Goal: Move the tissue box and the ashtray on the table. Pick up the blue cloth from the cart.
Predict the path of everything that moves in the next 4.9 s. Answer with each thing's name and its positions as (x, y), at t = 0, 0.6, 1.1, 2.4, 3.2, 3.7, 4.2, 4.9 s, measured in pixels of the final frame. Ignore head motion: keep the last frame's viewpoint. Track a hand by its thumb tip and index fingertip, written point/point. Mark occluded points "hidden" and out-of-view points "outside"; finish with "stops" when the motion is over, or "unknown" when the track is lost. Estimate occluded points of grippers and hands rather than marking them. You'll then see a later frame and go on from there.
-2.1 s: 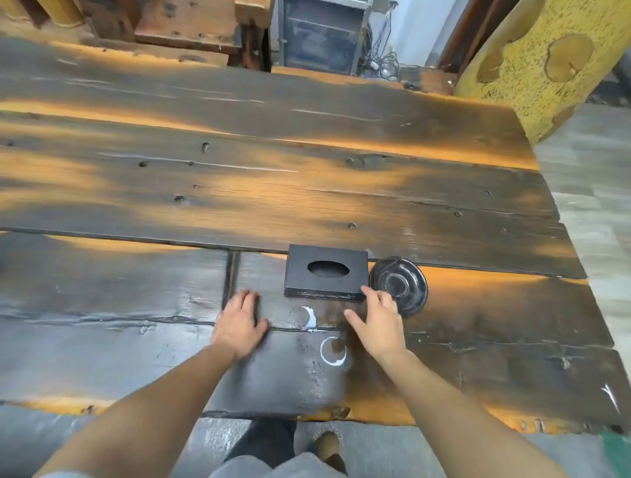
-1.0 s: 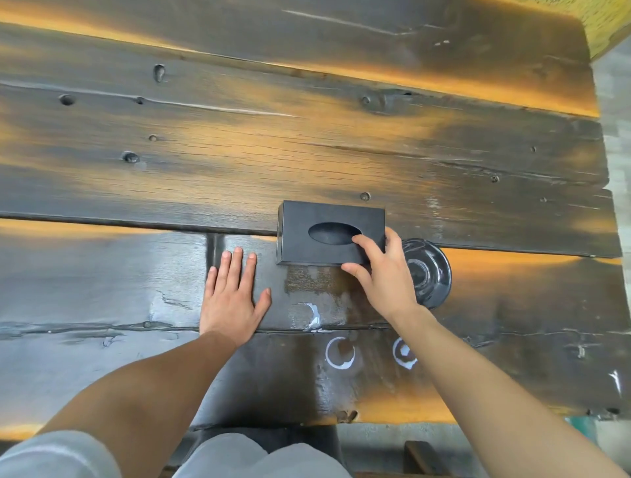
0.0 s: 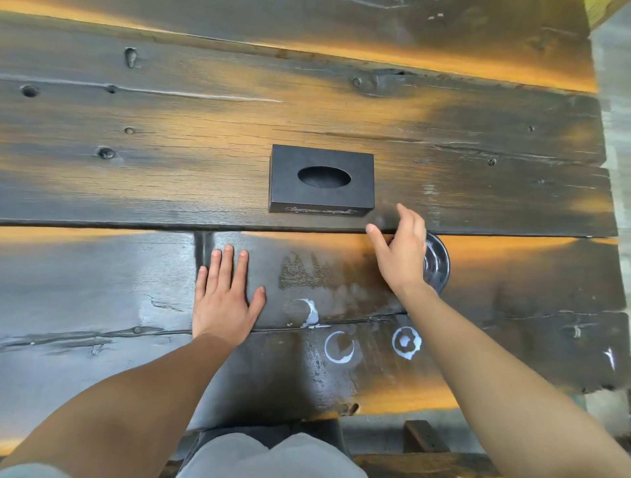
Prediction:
round black ashtray: (428, 262) (415, 263) (415, 255) (403, 190) (403, 190) (403, 190) (403, 190) hidden
left hand: (257, 286)/(238, 251) (256, 286)/(236, 251) (256, 286)/(236, 250) (257, 285)/(237, 252) (277, 305)/(267, 288) (449, 446)/(435, 434) (513, 477)/(500, 461) (623, 429)/(613, 425)
right hand: (374, 226)/(401, 208) (434, 291)/(442, 284) (436, 287)/(442, 277) (426, 253)/(429, 252) (449, 413)/(454, 399) outside outside outside

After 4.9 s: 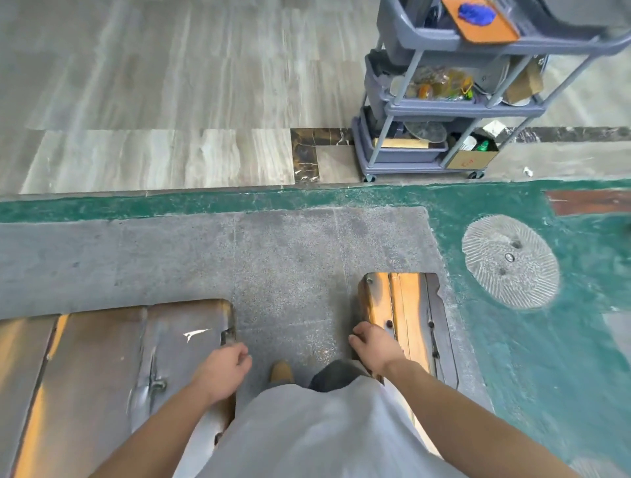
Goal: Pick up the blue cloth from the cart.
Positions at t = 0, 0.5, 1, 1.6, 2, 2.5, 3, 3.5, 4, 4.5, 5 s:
bright blue cloth: (476, 14) (476, 14) (476, 14) (476, 14) (476, 14) (476, 14) (471, 13) (464, 21) (464, 4) (439, 84) (406, 136)
left hand: (247, 356)/(245, 364) (310, 253)/(307, 259) (311, 178)/(310, 183) (339, 110)/(336, 116) (391, 88)/(387, 95) (442, 57)/(438, 61) (446, 35)/(434, 30) (444, 38)/(433, 34) (449, 42)/(437, 39) (441, 109)/(428, 119) (440, 182)/(438, 191)
right hand: (353, 336)/(355, 336) (392, 278)/(395, 281) (393, 183)/(394, 190) (406, 127)/(408, 137) (443, 124)/(442, 132) (489, 54)/(483, 61) (481, 11)/(479, 3) (471, 16)/(467, 11) outside (449, 70)/(437, 74) (414, 128)/(406, 132)

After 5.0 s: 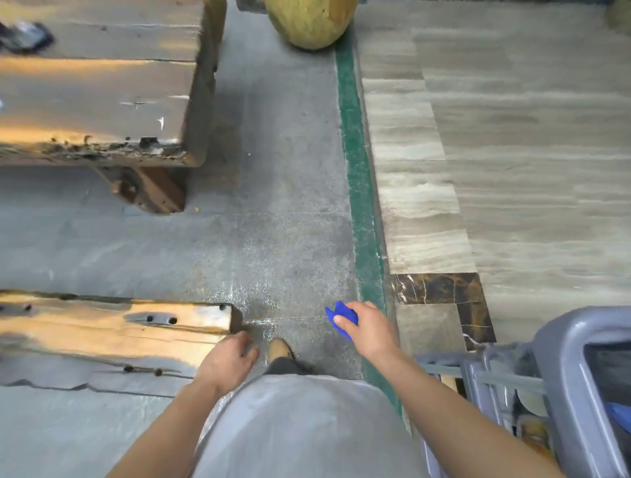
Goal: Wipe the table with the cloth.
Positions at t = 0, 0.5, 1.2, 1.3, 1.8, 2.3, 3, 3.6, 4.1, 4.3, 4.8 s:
bright blue cloth: (343, 318) (343, 267) (218, 193) (193, 194) (109, 182) (66, 164) outside outside outside outside outside
left hand: (254, 347)/(248, 349) (242, 266)/(240, 267) (173, 221)/(176, 234) (154, 229)/(161, 243) (54, 241)/(60, 251) outside outside outside outside stops
right hand: (336, 315)/(342, 312) (334, 259)/(342, 262) (207, 184)/(216, 185) (181, 186)/(189, 187) (88, 174)/(102, 175) (41, 156)/(58, 156) outside outside outside outside outside

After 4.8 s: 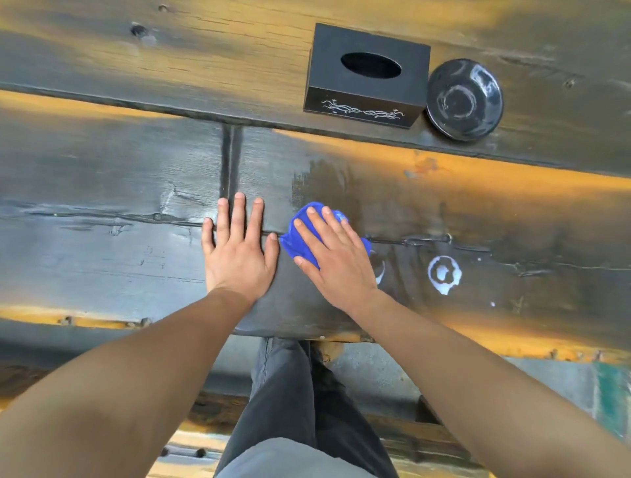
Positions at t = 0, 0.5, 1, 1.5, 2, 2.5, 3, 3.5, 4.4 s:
bright blue cloth: (317, 235) (317, 309) (357, 295) (368, 187) (363, 274) (365, 346) (454, 265) (441, 203) (431, 337)
left hand: (267, 234)/(253, 200) (268, 234)/(253, 200) (301, 246)/(294, 212) (302, 246)/(294, 212) (301, 245)/(294, 212) (301, 246)/(293, 213) (369, 252)/(356, 217) stops
right hand: (301, 254)/(305, 221) (300, 325)/(302, 293) (356, 304)/(358, 273) (351, 200)/(355, 171) (344, 292)/(344, 259) (350, 363)/(343, 332) (452, 274)/(454, 245) (418, 217)/(412, 191) (413, 352)/(403, 327)

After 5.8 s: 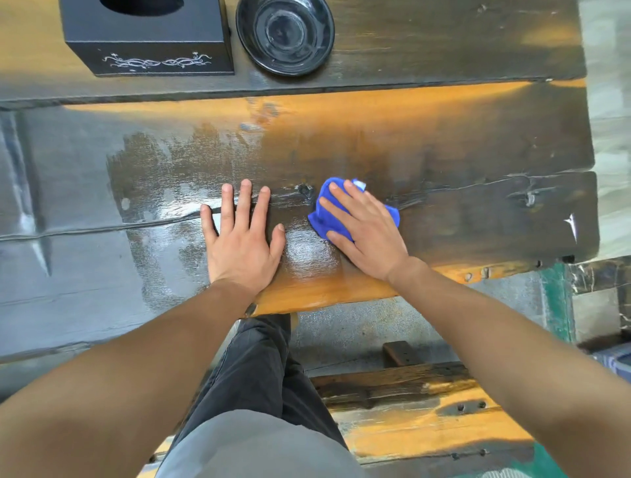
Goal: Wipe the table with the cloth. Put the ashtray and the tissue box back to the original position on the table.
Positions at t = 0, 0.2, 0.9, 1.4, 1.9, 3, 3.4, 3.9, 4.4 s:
black tissue box: (148, 28) (148, 28) (148, 28) (148, 28) (148, 28) (148, 28) (148, 28) (148, 28) (147, 13)
round black ashtray: (285, 31) (285, 31) (285, 31) (285, 31) (285, 31) (304, 84) (308, 130) (302, 123) (302, 123)
bright blue cloth: (344, 209) (348, 240) (395, 200) (420, 164) (426, 168) stops
left hand: (275, 225)/(259, 189) (275, 224)/(259, 188) (276, 223)/(258, 188) (277, 224)/(260, 188) (188, 212)/(171, 179) (153, 208)/(127, 173) stops
right hand: (331, 229)/(327, 198) (333, 259)/(330, 226) (399, 205)/(399, 184) (396, 173)/(424, 145) (331, 85)/(348, 85) (336, 116)/(338, 118) (339, 156)/(339, 162) (313, 117)/(337, 115) (170, 58)/outside

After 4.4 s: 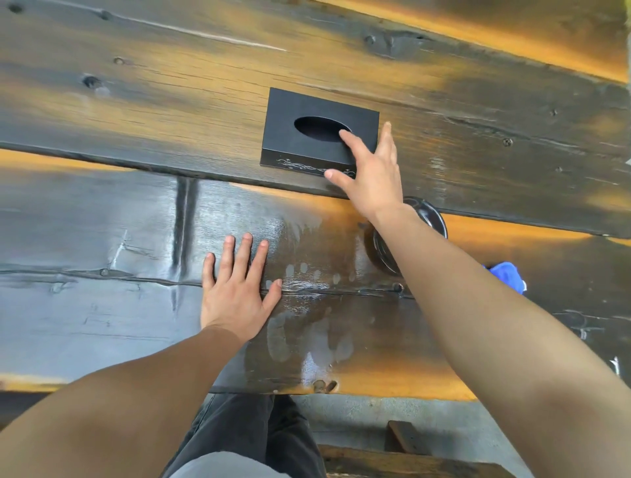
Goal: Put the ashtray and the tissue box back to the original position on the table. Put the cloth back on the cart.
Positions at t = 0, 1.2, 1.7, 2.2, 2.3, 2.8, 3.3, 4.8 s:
black tissue box: (319, 133) (321, 221) (320, 222) (320, 222) (320, 222) (320, 222) (320, 222) hidden
bright blue cloth: (507, 279) (507, 279) (507, 279) (507, 279) (507, 279) (503, 295) (504, 345) outside
left hand: (274, 278)/(258, 242) (262, 288)/(241, 248) (264, 289)/(244, 248) (360, 333)/(360, 300) (391, 344)/(396, 301) (413, 342)/(408, 296) (421, 341)/(416, 295) outside
right hand: (330, 171)/(347, 132) (336, 256)/(346, 227) (338, 259)/(360, 214) (455, 309)/(471, 291) (475, 312)/(492, 293) (475, 294)/(484, 271) (488, 347)/(487, 326) outside

